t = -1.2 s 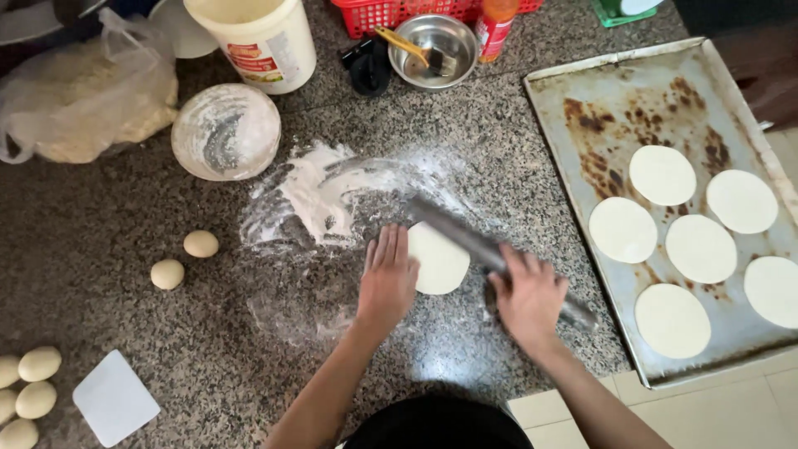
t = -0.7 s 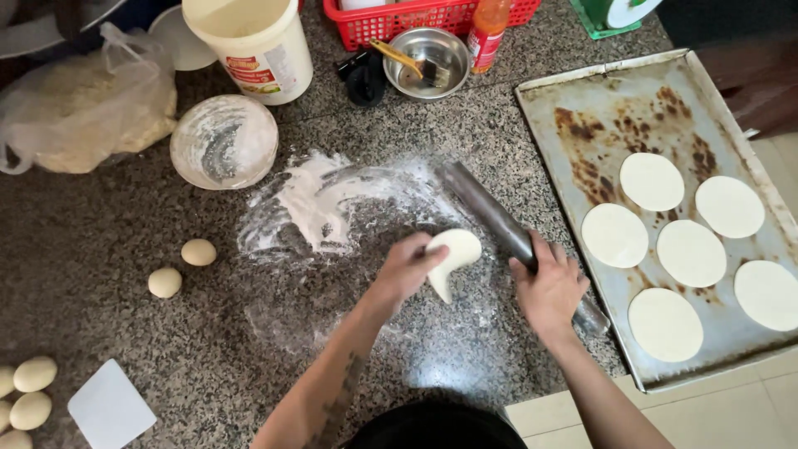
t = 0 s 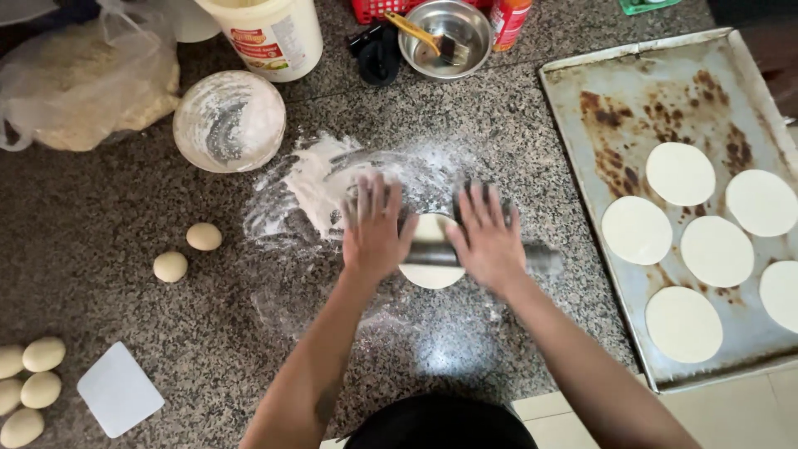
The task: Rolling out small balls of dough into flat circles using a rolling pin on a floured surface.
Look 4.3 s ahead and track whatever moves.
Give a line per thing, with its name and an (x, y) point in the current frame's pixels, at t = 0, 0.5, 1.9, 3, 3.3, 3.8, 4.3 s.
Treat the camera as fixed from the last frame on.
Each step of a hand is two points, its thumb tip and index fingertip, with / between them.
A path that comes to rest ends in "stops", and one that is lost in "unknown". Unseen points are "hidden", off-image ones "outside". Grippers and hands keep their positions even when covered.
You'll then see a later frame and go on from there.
dark rolling pin: (456, 256) (458, 256) (487, 239) (449, 244) (450, 289) (368, 222) (363, 227)
flat dough circle: (433, 251) (433, 251) (433, 251) (433, 251) (433, 251) (427, 253) (432, 270)
left hand: (418, 217)/(397, 179) (423, 226)/(406, 184) (391, 259)/(383, 223) (414, 209)/(395, 176) (403, 299)/(424, 275) (356, 258)/(345, 230) (431, 258)/(438, 220)
right hand: (445, 221)/(459, 190) (445, 225)/(464, 188) (478, 253)/(485, 224) (439, 206)/(458, 172) (456, 297)/(459, 258) (441, 244)/(446, 216) (441, 254)/(441, 246)

